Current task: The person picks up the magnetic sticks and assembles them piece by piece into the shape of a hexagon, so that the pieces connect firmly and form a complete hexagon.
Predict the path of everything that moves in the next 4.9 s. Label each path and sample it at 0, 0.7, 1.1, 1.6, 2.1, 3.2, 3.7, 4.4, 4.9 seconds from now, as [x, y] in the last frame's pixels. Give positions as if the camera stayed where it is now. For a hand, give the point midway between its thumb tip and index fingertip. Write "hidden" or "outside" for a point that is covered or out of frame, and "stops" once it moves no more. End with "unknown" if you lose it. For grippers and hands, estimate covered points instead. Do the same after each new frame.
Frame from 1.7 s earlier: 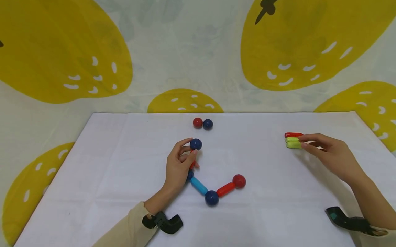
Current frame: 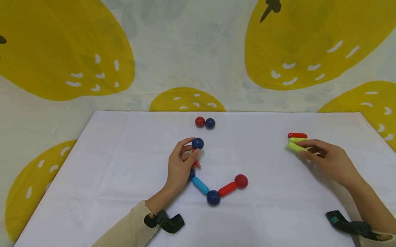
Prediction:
magnetic stick and ball assembly: [200, 185] [201, 186] [201, 185] [201, 185] [201, 185] [206, 193] stops
yellow-green magnetic stick: [297, 148] [254, 142] [231, 143] [217, 144] [211, 143] [200, 144] [198, 145] stops
dark blue magnetic ball: [210, 123] [210, 123] [210, 123] [210, 123] [210, 123] [210, 123] [210, 123] [217, 130] [212, 132]
right hand: [305, 150] [260, 142] [238, 143] [221, 145] [217, 144] [211, 137] [215, 125] [218, 131] [213, 134]

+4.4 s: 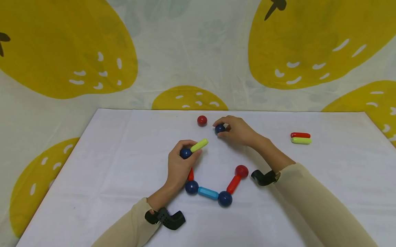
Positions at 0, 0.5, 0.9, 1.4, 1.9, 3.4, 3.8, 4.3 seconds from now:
yellow-green magnetic stick: [301, 141] [301, 141] [301, 141] [301, 141] [301, 141] [301, 139] [301, 142] [283, 136]
dark blue magnetic ball: [220, 129] [214, 132] [212, 137] [211, 138] [211, 138] [202, 137] [204, 138] [205, 139]
right hand: [220, 131] [215, 133] [214, 137] [216, 138] [259, 133] [311, 141] [308, 143] [290, 138]

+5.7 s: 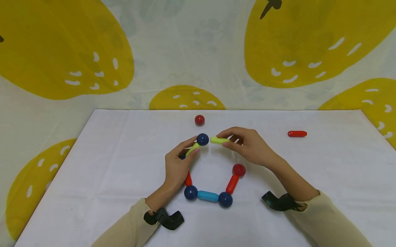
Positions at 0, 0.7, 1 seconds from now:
yellow-green magnetic stick: [193, 149] [190, 151] [185, 159]
yellow-green magnetic stick: [220, 141] [213, 140] [207, 140]
dark blue magnetic ball: [202, 139] [198, 141] [193, 143]
right hand: [225, 142] [219, 141] [212, 139]

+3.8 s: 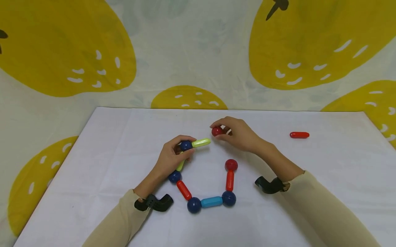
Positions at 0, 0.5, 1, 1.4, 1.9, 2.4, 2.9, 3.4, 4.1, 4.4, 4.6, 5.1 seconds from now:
red magnetic ball: [217, 132] [219, 138] [216, 141] [215, 144] [213, 144] stops
red magnetic stick: [299, 135] [299, 135] [299, 135] [299, 135] [299, 135] [299, 135] [299, 135] [299, 135] [297, 138] [290, 134] [282, 133] [261, 136]
right hand: [218, 133] [221, 140] [218, 143] [216, 146] [227, 141] [271, 125] [300, 125] [306, 134] [302, 136] [295, 132] [285, 131] [263, 135]

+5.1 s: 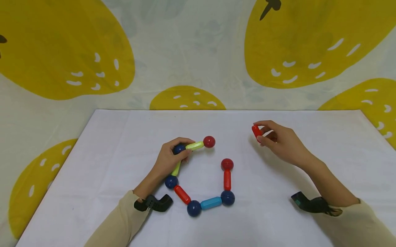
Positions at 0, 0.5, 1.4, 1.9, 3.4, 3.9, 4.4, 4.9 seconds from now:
magnetic stick and ball assembly: [212, 203] [211, 203] [211, 201] [211, 201] [224, 193] stops
yellow-green magnetic stick: [177, 168] [177, 169] [176, 167] [176, 167] [199, 154] [200, 153] stops
yellow-green magnetic stick: [195, 145] [194, 146] [193, 143] [193, 144] [219, 138] stops
dark blue magnetic ball: [179, 148] [180, 149] [178, 147] [178, 147] [204, 138] stops
red magnetic ball: [209, 142] [209, 142] [207, 138] [208, 139] [233, 138] stops
red magnetic stick: [257, 133] [234, 140] [219, 146] [218, 149] [242, 149] stops
left hand: [196, 147] [196, 147] [194, 145] [194, 144] [214, 137] [215, 137] [210, 146] [207, 177]
right hand: [260, 133] [238, 139] [222, 146] [221, 149] [243, 145] [244, 146] [244, 151] [250, 173]

